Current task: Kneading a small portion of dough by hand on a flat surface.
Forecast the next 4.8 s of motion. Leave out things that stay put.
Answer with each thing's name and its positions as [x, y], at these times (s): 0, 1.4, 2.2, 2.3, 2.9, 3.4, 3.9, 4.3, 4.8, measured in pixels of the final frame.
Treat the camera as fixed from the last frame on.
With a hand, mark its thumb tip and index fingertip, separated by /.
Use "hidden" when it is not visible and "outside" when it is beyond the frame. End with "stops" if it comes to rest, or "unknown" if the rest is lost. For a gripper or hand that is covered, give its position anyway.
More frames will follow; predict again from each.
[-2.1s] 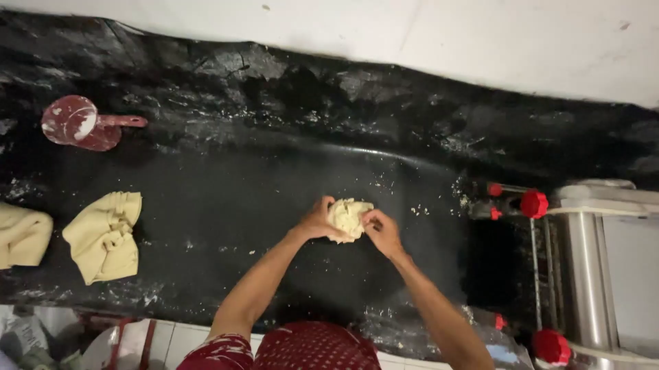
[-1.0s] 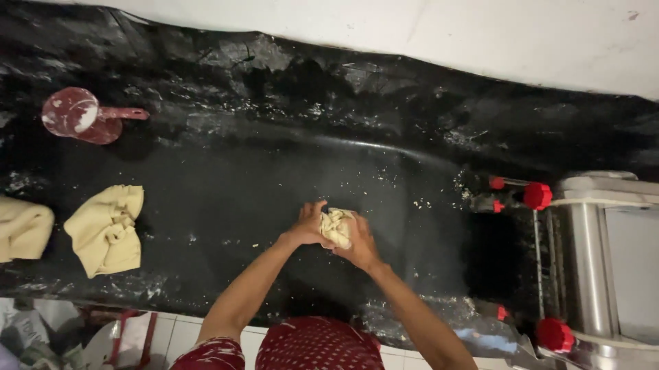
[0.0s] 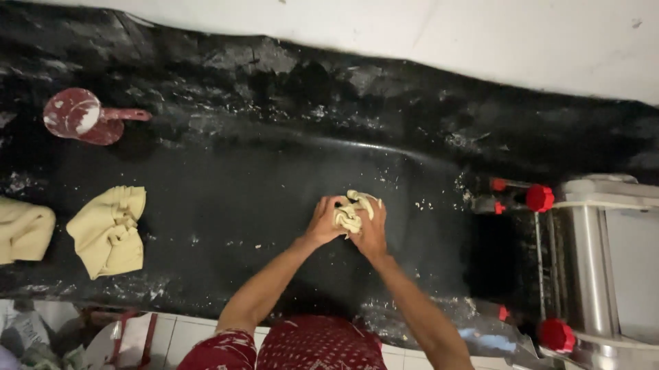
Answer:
small pale yellow dough lump: [352, 213] [334, 215] [336, 207] [342, 202] [359, 212] [359, 204] [362, 218] [368, 213] [370, 214]
left hand: [350, 231]/[343, 200] [367, 204]/[368, 184] [327, 214]/[311, 198] [352, 209]/[329, 195] [368, 212]/[351, 182] [352, 186]/[337, 178] [353, 233]/[351, 210] [376, 229]/[371, 199] [376, 219]/[367, 188]
right hand: [343, 221]/[355, 210] [348, 234]/[358, 207] [338, 198]/[353, 197] [345, 198]/[361, 199] [357, 241]/[378, 201] [358, 204]/[372, 198] [375, 225]/[389, 204] [361, 219]/[371, 200] [367, 209]/[374, 197]

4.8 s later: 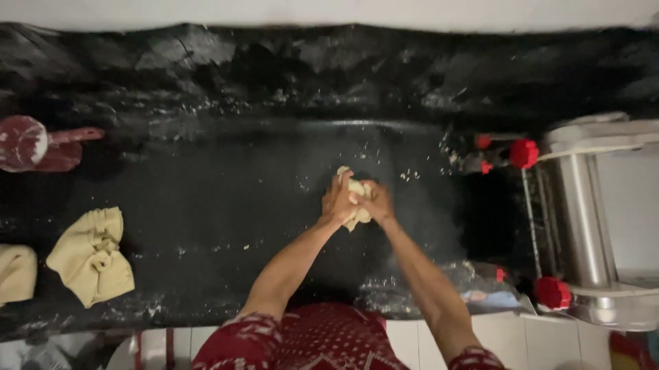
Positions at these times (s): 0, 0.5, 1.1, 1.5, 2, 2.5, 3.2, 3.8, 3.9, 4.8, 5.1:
small pale yellow dough lump: [356, 199] [324, 211] [318, 189] [323, 213] [342, 208] [339, 207] [327, 218] [328, 213] [328, 212] [333, 221] [333, 210]
left hand: [363, 204]/[349, 173] [318, 242]/[313, 188] [318, 201]/[304, 176] [314, 243]/[306, 204] [343, 235]/[339, 183] [346, 222]/[332, 189] [319, 244]/[320, 200] [325, 227]/[319, 196] [326, 229]/[318, 196] [332, 247]/[331, 203] [334, 234]/[330, 199]
right hand: [352, 195]/[358, 181] [317, 238]/[333, 186] [310, 198]/[323, 175] [328, 232]/[330, 190] [356, 220]/[340, 189] [348, 199]/[347, 182] [326, 255]/[331, 200] [329, 230]/[325, 191] [327, 229]/[328, 193] [327, 245]/[333, 200] [331, 225]/[334, 202]

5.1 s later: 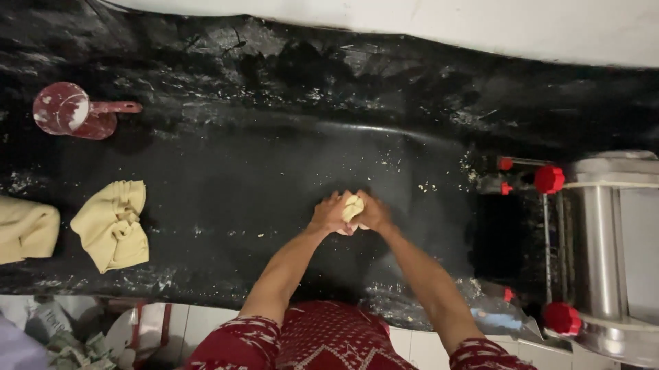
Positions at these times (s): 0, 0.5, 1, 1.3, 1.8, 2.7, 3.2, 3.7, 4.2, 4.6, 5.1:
small pale yellow dough lump: [352, 210] [349, 212] [353, 208] [355, 204] [353, 209] [351, 203] [352, 222] [350, 216] [353, 211] [378, 227] [371, 233]
left hand: [351, 233]/[350, 198] [350, 240]/[343, 191] [345, 227]/[351, 190] [348, 217]/[354, 190] [353, 230]/[352, 198] [343, 211]/[350, 186] [348, 243]/[347, 203] [345, 236]/[351, 197] [348, 224]/[346, 195] [379, 237]/[373, 209] [370, 246]/[366, 215]
right hand: [349, 223]/[355, 201] [343, 233]/[350, 210] [340, 231]/[354, 185] [344, 222]/[352, 190] [355, 221]/[357, 196] [340, 219]/[351, 191] [346, 243]/[366, 199] [347, 239]/[356, 209] [348, 226]/[362, 206] [382, 238]/[381, 211] [365, 218]/[372, 211]

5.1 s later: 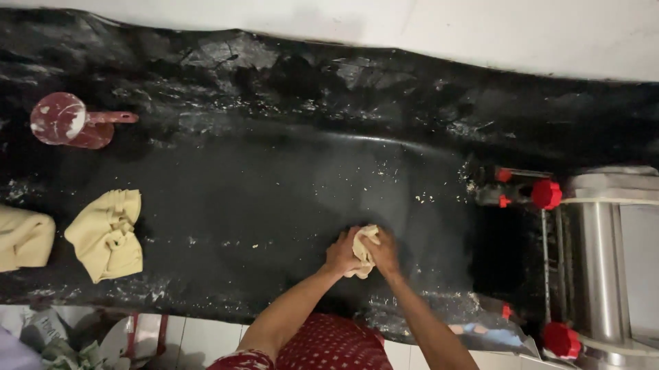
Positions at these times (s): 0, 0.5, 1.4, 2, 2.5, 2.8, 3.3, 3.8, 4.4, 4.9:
small pale yellow dough lump: [364, 250] [363, 242] [370, 229] [363, 227] [358, 248] [363, 250] [359, 241] [361, 231] [356, 232] [351, 228]
left hand: [363, 263]/[360, 231] [361, 243]/[359, 220] [364, 219]/[353, 206] [351, 206]/[350, 212] [352, 205]/[357, 220] [346, 222]/[345, 227] [352, 215]/[352, 219] [351, 197]/[350, 204] [357, 223]/[343, 209] [349, 206]/[340, 208]
right hand: [358, 235]/[366, 226] [375, 217]/[375, 220] [376, 213]/[390, 201] [350, 193]/[373, 179] [367, 233]/[363, 224] [370, 240]/[383, 232] [364, 220]/[363, 219] [375, 210]/[369, 209] [373, 224]/[375, 219] [364, 204]/[363, 207]

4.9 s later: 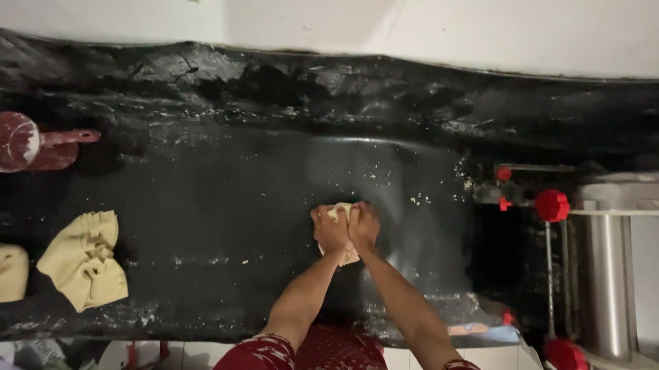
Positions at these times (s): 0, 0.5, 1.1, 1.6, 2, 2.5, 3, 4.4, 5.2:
small pale yellow dough lump: [343, 231] [342, 218] [331, 248] [328, 243] [335, 227] [334, 226] [336, 217] [336, 223] [354, 248]
left hand: [340, 209]/[330, 211] [327, 193]/[321, 191] [327, 264]/[328, 214] [325, 245]/[322, 226] [338, 242]/[326, 198] [332, 247]/[323, 202] [327, 230]/[320, 200] [335, 244]/[335, 209] [348, 275]/[348, 226]
right hand: [355, 206]/[354, 208] [350, 187]/[350, 189] [338, 266]/[339, 213] [329, 244]/[330, 212] [340, 247]/[323, 224] [335, 240]/[353, 197] [329, 233]/[351, 203] [340, 249]/[333, 206] [351, 280]/[366, 221]

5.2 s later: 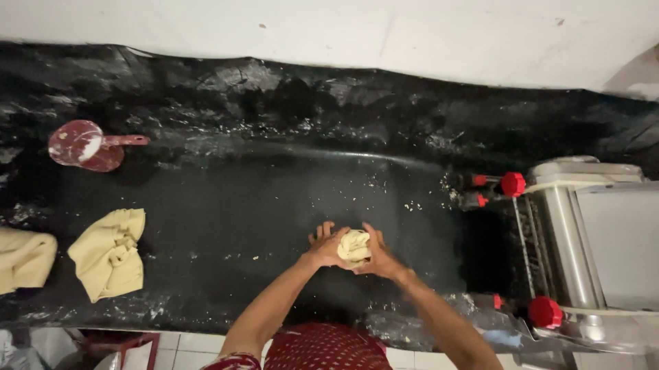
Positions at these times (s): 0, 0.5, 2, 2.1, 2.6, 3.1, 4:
small pale yellow dough lump: [354, 247] [348, 244] [344, 239] [343, 239] [352, 228] [348, 231] [354, 243]
left hand: [349, 271]/[349, 229] [343, 257]/[340, 224] [333, 254]/[342, 226] [330, 249]/[340, 225] [340, 247]/[342, 212] [346, 257]/[342, 212] [352, 261]/[346, 233]
right hand: [352, 274]/[365, 224] [352, 260]/[351, 225] [344, 256]/[346, 221] [343, 253]/[347, 223] [352, 243]/[356, 214] [350, 255]/[354, 207] [350, 257]/[360, 232]

